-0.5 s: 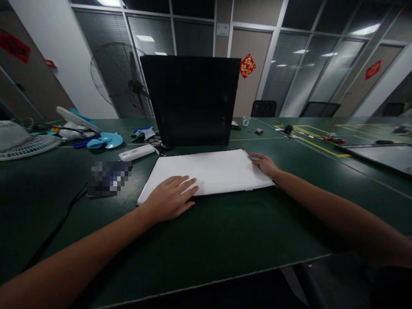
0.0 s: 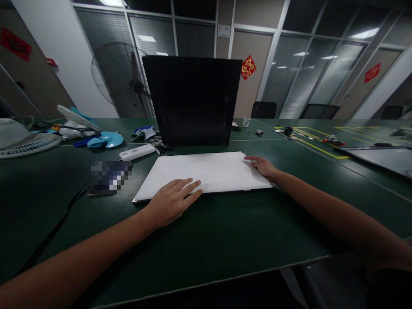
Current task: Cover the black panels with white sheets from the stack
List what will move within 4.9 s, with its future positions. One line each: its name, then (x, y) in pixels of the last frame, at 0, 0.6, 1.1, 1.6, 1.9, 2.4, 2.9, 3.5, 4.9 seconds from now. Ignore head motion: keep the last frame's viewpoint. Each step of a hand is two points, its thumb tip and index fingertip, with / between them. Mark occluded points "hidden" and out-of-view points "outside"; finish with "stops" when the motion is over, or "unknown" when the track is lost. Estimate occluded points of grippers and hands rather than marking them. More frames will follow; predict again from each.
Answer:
black panel: hidden (212, 189) (211, 190) (210, 191) (210, 192) (196, 195) (202, 166) (294, 154) (186, 178)
translucent white sheet: (205, 173) (204, 171) (205, 173) (203, 172) (203, 172) (198, 174) (205, 161) hidden (294, 168)
left hand: (187, 199)/(201, 192) (189, 198)/(201, 194) (189, 197)/(201, 190) (187, 195)/(192, 192) (187, 195)/(192, 192) (192, 197)/(197, 194) (198, 223)/(202, 220) (190, 201)/(196, 199) (200, 218)/(210, 204)
right hand: (248, 165)/(244, 160) (249, 167)/(244, 161) (250, 166)/(244, 159) (248, 166)/(243, 162) (251, 162)/(251, 162) (221, 197)/(215, 191) (256, 162)/(247, 157) (324, 156)/(325, 153) (228, 193)/(224, 185)

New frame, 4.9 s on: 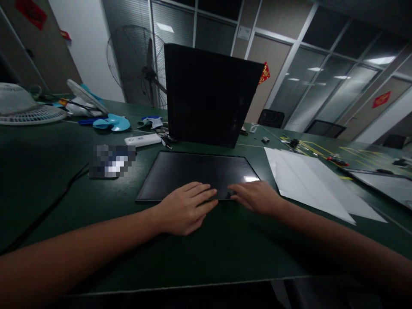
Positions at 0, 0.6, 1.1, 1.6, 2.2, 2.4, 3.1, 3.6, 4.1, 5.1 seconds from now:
black panel: (201, 173) (206, 169) (211, 172) (211, 172) (211, 172) (211, 172) hidden hidden hidden hidden
translucent white sheet: (309, 180) (313, 178) (316, 179) (310, 163) (211, 168) (213, 171) (209, 173) (209, 173) (209, 173) hidden
translucent white sheet: hidden hidden hidden (330, 181) (330, 181) (330, 181) (318, 176) (314, 174) (257, 165) (211, 171)
left hand: (205, 217)/(217, 204) (198, 203)/(206, 186) (198, 194)/(194, 173) (198, 202)/(199, 177) (200, 210)/(205, 207) (201, 203)/(212, 192) (199, 198)/(204, 189) (198, 198)/(204, 189) (198, 197)/(203, 189) (200, 204)/(210, 199)
right hand: (234, 195)/(230, 187) (280, 166)/(287, 166) (292, 171)/(300, 173) (298, 164)/(299, 161) (244, 188)/(232, 182) (245, 193)/(232, 186) unknown

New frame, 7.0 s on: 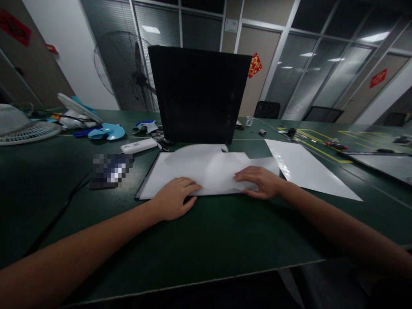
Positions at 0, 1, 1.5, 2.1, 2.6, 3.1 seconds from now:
translucent white sheet: (214, 170) (207, 172) stops
glossy white sheet: (308, 167) (308, 167) (308, 167) (307, 162) (275, 150) (220, 166)
left hand: (196, 198)/(202, 189) (198, 202)/(206, 203) (196, 196)/(201, 192) (197, 196)/(200, 190) (198, 196)/(200, 189) (198, 196)/(200, 193)
right hand: (246, 193)/(235, 183) (241, 187)/(229, 185) (247, 173)/(240, 163) (277, 162)/(288, 163) (276, 151)/(278, 149) (238, 184)/(228, 175)

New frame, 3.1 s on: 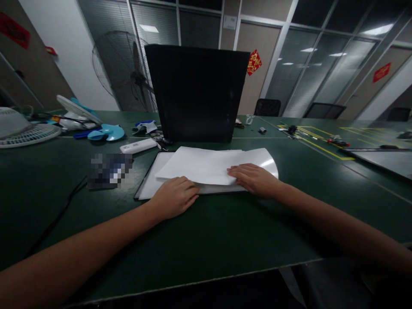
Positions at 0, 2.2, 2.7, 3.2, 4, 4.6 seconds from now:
glossy white sheet: (218, 166) (204, 172) (206, 172) (206, 173) (205, 173) (205, 169)
left hand: (197, 196)/(199, 193) (178, 175)/(173, 167) (187, 198)/(188, 171) (188, 197)/(187, 175) (188, 196)/(187, 176) (187, 193)/(190, 174)
right hand: (237, 183)/(227, 175) (240, 173)/(242, 163) (246, 192)/(234, 171) (246, 195)/(233, 178) (244, 195)/(238, 187) (249, 191)/(243, 191)

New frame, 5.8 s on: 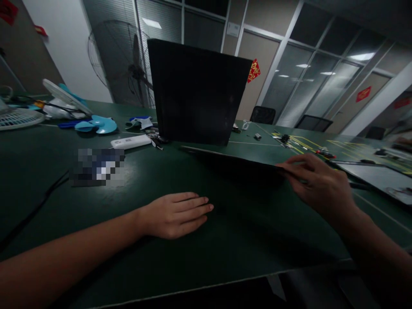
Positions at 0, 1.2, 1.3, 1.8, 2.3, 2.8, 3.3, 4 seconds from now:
black panel: (241, 163) (276, 171) (249, 176) (207, 179) (207, 176) stops
glossy white sheet: hidden (298, 170) (298, 170) (298, 170) (293, 167) (291, 166) (224, 176) (206, 174)
left hand: (197, 224)/(207, 222) (199, 236)/(208, 231) (198, 253)/(208, 246) (199, 218)/(209, 196) (196, 202)/(200, 188) (193, 199)/(196, 181) (197, 212)/(210, 198) (192, 197)/(190, 186)
right hand: (285, 172)/(278, 166) (320, 190)/(308, 176) (307, 203)/(287, 188) (238, 204)/(227, 194) unknown

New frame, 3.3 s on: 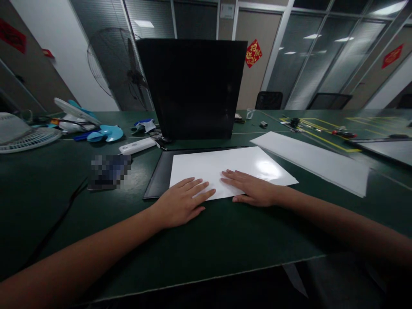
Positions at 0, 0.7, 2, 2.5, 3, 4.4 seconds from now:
translucent white sheet: hidden hidden hidden hidden (313, 158) (291, 154)
translucent white sheet: hidden hidden (315, 156) (290, 144) (228, 165) (210, 169)
translucent white sheet: (312, 159) (314, 157) (208, 168) (208, 168) (208, 168) hidden
glossy white sheet: (225, 170) (209, 169) hidden hidden hidden hidden
left hand: (202, 208)/(214, 193) (197, 193)/(195, 182) (196, 196)/(197, 185) (194, 194)/(193, 188) (198, 201)/(210, 192) (193, 192)/(190, 189)
right hand: (234, 197)/(222, 178) (280, 154)/(288, 153) (281, 155)/(291, 149) (286, 144)/(289, 143) (236, 187)/(227, 181) (287, 149)/(288, 148)

